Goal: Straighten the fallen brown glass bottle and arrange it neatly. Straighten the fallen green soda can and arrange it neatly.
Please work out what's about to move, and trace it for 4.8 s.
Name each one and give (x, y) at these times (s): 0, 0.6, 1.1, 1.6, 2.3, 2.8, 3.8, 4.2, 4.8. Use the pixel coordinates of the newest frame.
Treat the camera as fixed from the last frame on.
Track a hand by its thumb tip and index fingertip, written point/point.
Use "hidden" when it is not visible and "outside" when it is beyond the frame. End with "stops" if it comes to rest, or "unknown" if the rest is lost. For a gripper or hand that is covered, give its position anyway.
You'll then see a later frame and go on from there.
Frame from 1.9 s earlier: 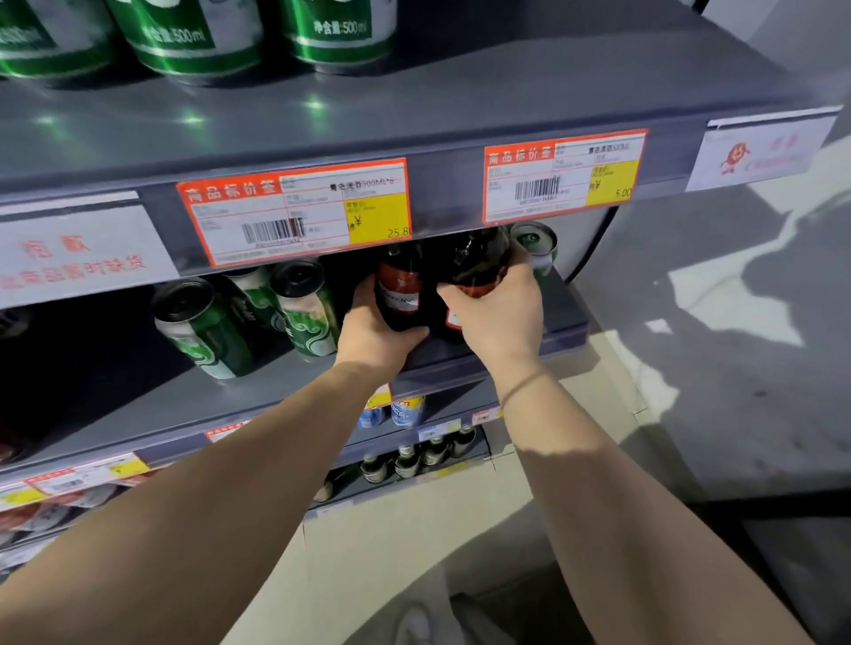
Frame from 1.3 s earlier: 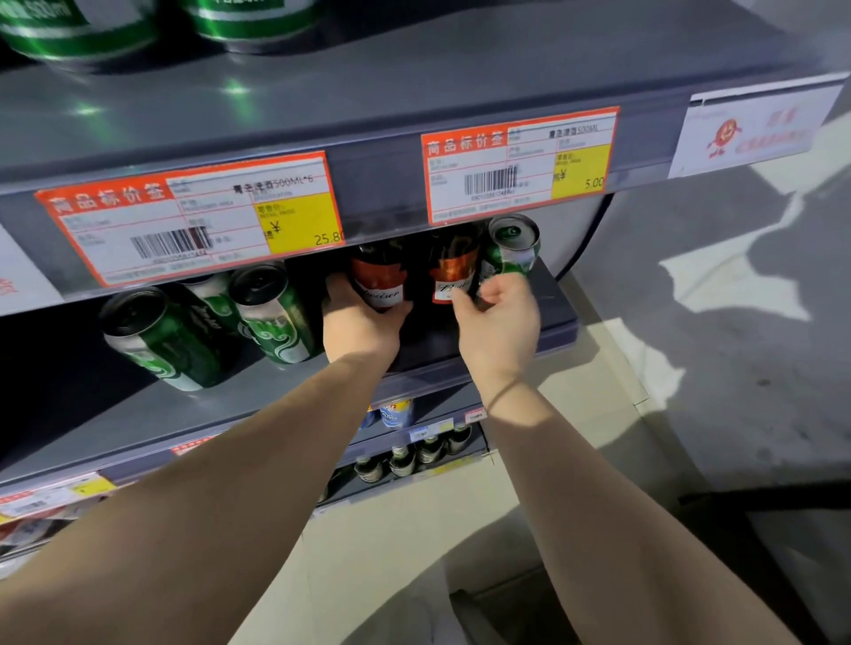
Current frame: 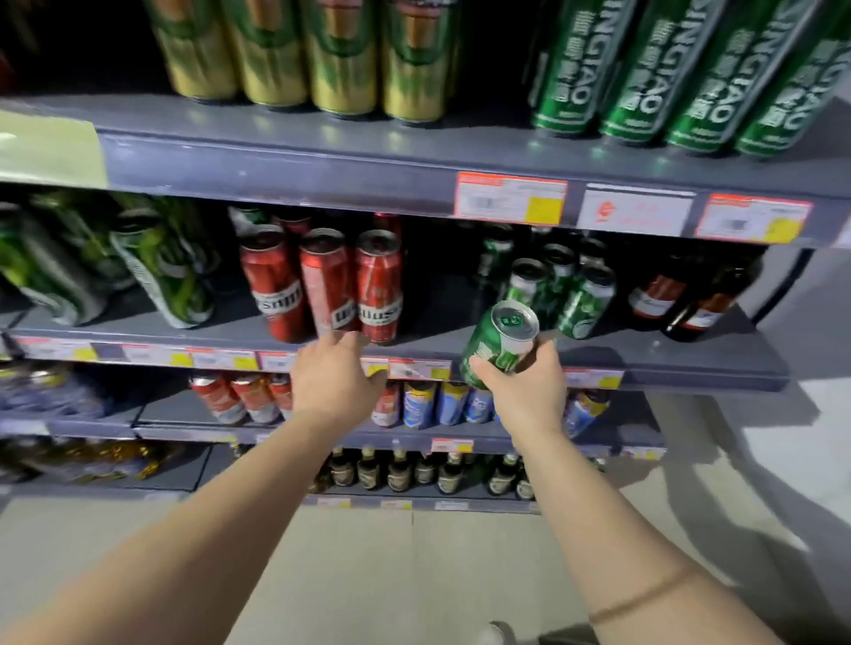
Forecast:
short green can: (500, 343) (528, 313) (534, 320) (534, 320) (534, 320) (534, 320) (534, 320) hidden hidden
tall red can: (273, 286) (273, 286) (273, 286) (305, 276) (329, 285) stops
tall red can: (379, 286) (379, 286) (379, 286) (398, 283) (373, 304) stops
tall green and white can: (164, 269) (164, 269) (164, 269) (164, 269) (164, 269) (140, 255) (163, 262) (169, 256) (192, 258)
tall green and white can: (249, 219) (249, 219) (249, 219) (249, 219) (249, 219) (255, 234) (170, 230) (160, 238) (96, 202)
left hand: (386, 370)/(362, 338) (381, 332)/(360, 314) (308, 319)/(252, 288) (309, 323)/(288, 293) (211, 304)/(170, 285) (174, 294)/(135, 265) (169, 313)/(150, 288) (180, 302)/(162, 282) (195, 300)/(186, 281)
right hand: (475, 357)/(513, 339) (506, 317)/(537, 317) (411, 339)/(445, 315) (371, 315)/(402, 308) (252, 350)/(280, 332) (255, 265)/(297, 248) (220, 285)/(253, 261) (209, 278)/(250, 261) (226, 283)/(248, 255)

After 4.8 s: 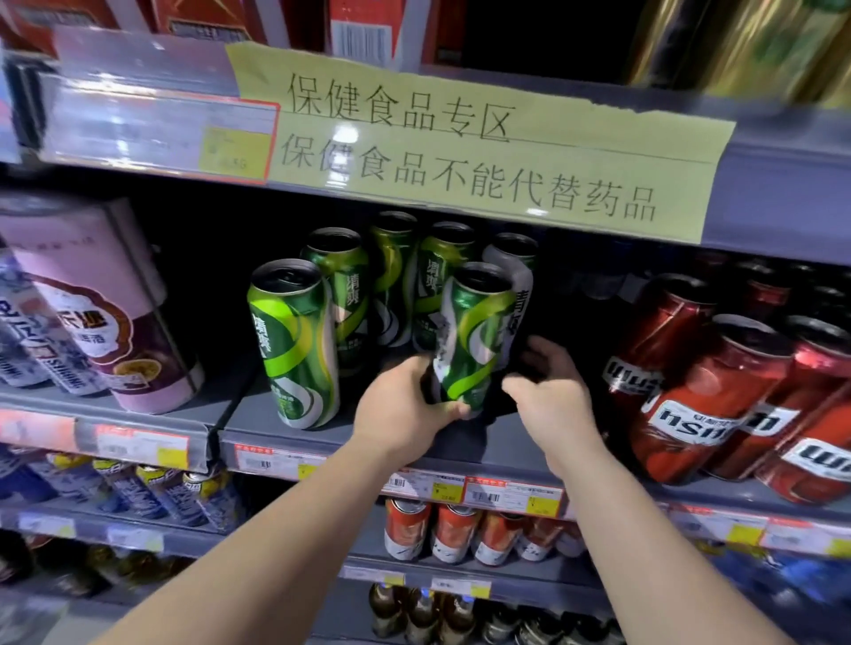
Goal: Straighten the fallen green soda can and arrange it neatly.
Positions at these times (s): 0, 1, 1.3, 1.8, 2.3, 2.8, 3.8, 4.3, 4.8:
tall green and white can: (472, 339) (515, 339) stops
tall green and white can: (294, 344) (427, 337) (449, 322) stops
left hand: (473, 400)/(446, 370) (439, 406)/(405, 375) (472, 388)/(421, 348) (458, 389)/(422, 354) (459, 389)/(421, 353) (458, 389)/(423, 354) (457, 388)/(418, 348) (456, 392)/(424, 349) (371, 356)/(321, 327)
right hand: (500, 376)/(521, 338) (481, 394)/(521, 367) (476, 393)/(523, 361) (463, 393)/(498, 378) (455, 379)/(510, 376) (463, 372)/(517, 374) (481, 388)/(516, 359) (470, 377)/(502, 375) (479, 383)/(519, 358)

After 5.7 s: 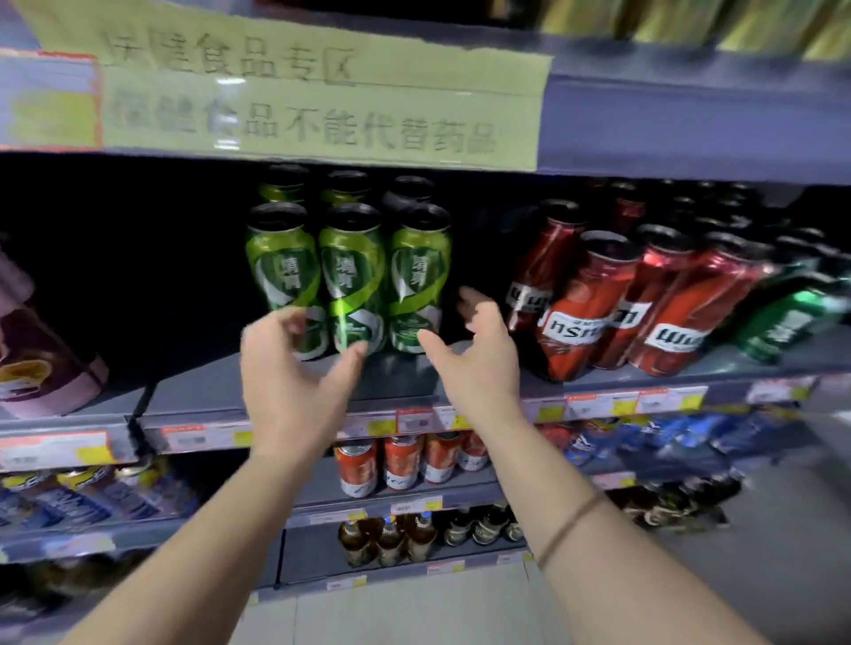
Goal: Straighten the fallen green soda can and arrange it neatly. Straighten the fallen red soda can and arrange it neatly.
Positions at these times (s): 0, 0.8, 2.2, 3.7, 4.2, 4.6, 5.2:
tall red can: (588, 306) (560, 300) (534, 279) (528, 272) stops
tall red can: (641, 297) (641, 297) (641, 297) (641, 297) (605, 271) (607, 269) (596, 272)
tall red can: (701, 306) (692, 299) (671, 282) (674, 260) stops
left hand: (361, 341)/(305, 312) (581, 360)/(523, 318) (549, 341)/(518, 316) (555, 327)/(498, 311) (545, 331)/(490, 315) (552, 337)/(493, 316) (536, 336)/(488, 311)
right hand: (422, 329)/(458, 299) (635, 349)/(702, 312) (611, 331)/(659, 314) (596, 326)/(615, 307) (571, 319)/(598, 321) (553, 314)/(600, 309) (564, 317)/(593, 303)

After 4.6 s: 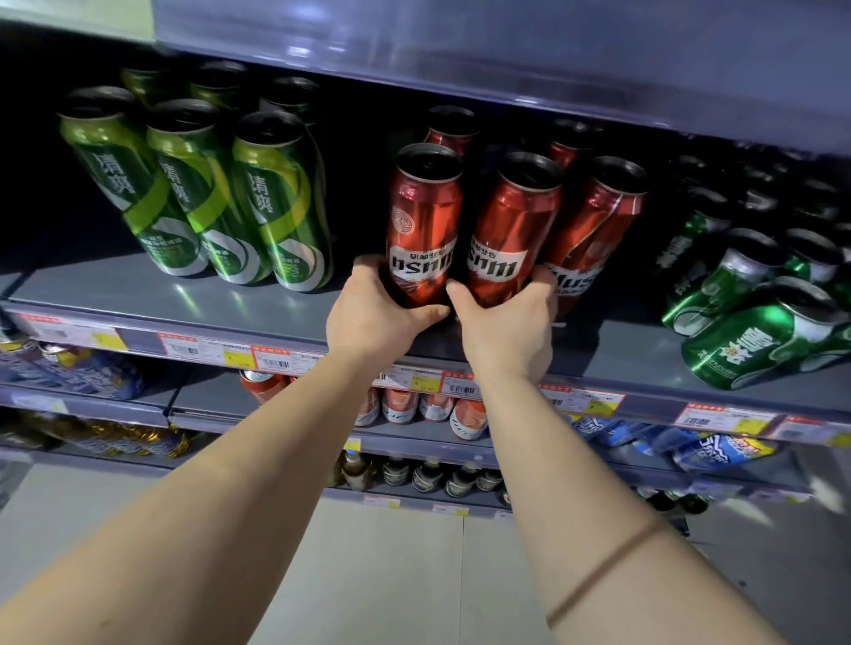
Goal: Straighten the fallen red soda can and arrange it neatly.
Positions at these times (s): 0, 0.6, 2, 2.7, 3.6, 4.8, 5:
tall red can: (424, 226) (427, 223) (424, 221) (427, 219) (424, 228) (456, 229) (456, 229)
tall red can: (593, 237) (593, 237) (571, 242) (573, 242) (570, 246) (606, 269) (640, 296)
left hand: (446, 304)/(392, 267) (433, 299)/(393, 261) (440, 300)/(400, 266) (437, 302)/(400, 266) (436, 309)/(392, 277) (545, 326)/(471, 255) (665, 372)/(602, 256)
right hand: (452, 277)/(523, 283) (464, 283)/(517, 274) (509, 315)/(557, 278) (511, 317)/(559, 282) (511, 317)/(554, 293) (547, 348)/(590, 308) (567, 360)/(595, 319)

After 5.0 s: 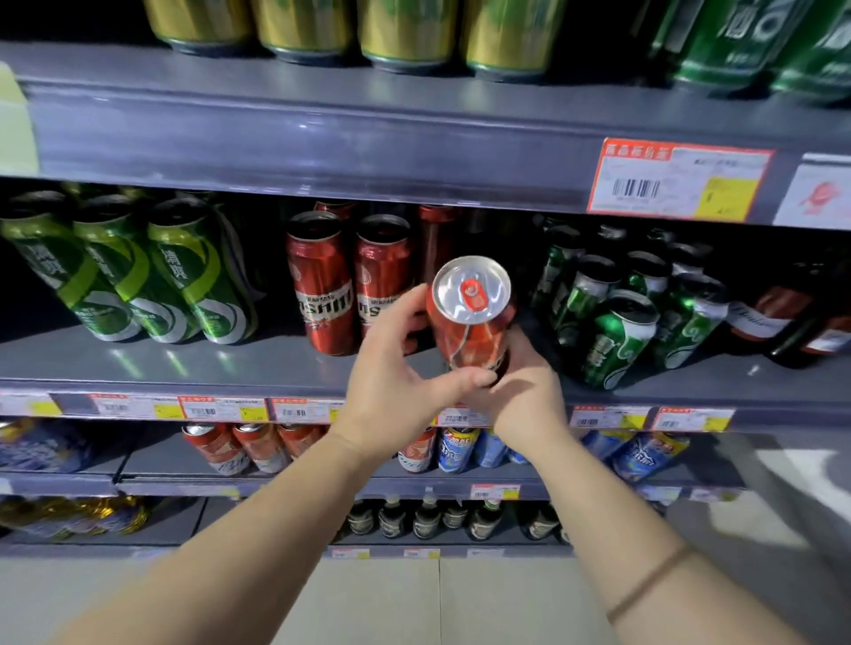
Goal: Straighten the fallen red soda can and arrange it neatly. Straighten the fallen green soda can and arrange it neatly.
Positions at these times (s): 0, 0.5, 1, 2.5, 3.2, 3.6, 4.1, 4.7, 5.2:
short green can: (617, 339) (617, 339) (617, 339) (617, 339) (602, 339) (604, 335) (576, 333) (560, 334) (562, 333)
short green can: (645, 275) (645, 275) (645, 275) (645, 275) (645, 275) (645, 275) (645, 275) (645, 275) (625, 268)
tall red can: (471, 317) (450, 309) (440, 295) (443, 278) stops
left hand: (495, 374)/(445, 289) (477, 349)/(449, 298) (350, 338)/(296, 303) (370, 356)/(329, 321) (619, 379)/(569, 327) (625, 373)/(589, 334) (600, 372)/(559, 333) (585, 373)/(550, 331) (585, 373)/(548, 330)
right hand: (448, 378)/(473, 340) (424, 359)/(443, 339) (410, 344)/(450, 321) (448, 361)/(474, 325) (651, 374)/(668, 367) (646, 368)/(638, 352) (646, 357)/(645, 342) (632, 351)/(621, 330) (604, 350)/(600, 302)

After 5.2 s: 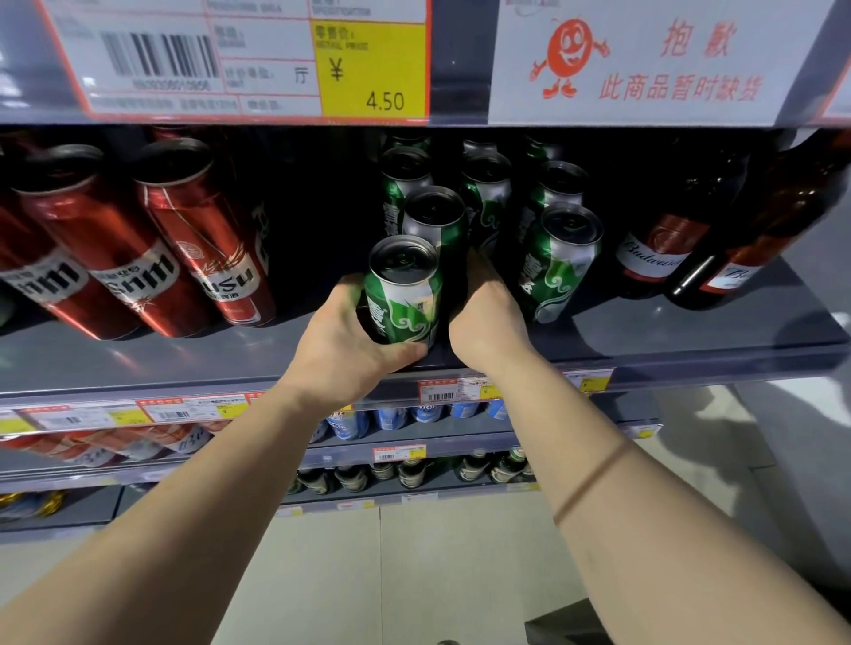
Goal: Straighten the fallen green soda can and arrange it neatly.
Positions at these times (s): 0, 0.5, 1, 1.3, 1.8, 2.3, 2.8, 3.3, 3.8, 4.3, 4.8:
short green can: (403, 293) (371, 273) (412, 247) (425, 243) (424, 247) stops
short green can: (436, 226) (436, 226) (436, 226) (436, 226) (436, 226) (436, 226) (436, 226) (486, 253) stops
short green can: (557, 262) (551, 260) (552, 259) (567, 253) (566, 251) (561, 254) (541, 269) (541, 269) (541, 269) (565, 251) (573, 249)
short green can: (484, 199) (485, 178) stops
left hand: (426, 343)/(384, 290) (408, 317)/(356, 283) (435, 296)/(394, 254) (451, 283)/(398, 244) (448, 301)/(408, 224) (441, 292)/(398, 249) (435, 300)/(380, 247) (436, 298)/(391, 263) (431, 299)/(388, 260) (435, 297)/(389, 260) (438, 294)/(391, 260)
right hand: (466, 307)/(468, 246) (524, 295)/(565, 291) (524, 296)/(565, 291) (530, 291)/(570, 274) (526, 301)/(545, 276) (509, 292)/(550, 266) (530, 298)/(587, 274) (473, 255)/(494, 216) (470, 233)/(495, 199) (507, 284)/(559, 284) (513, 290)/(549, 261)

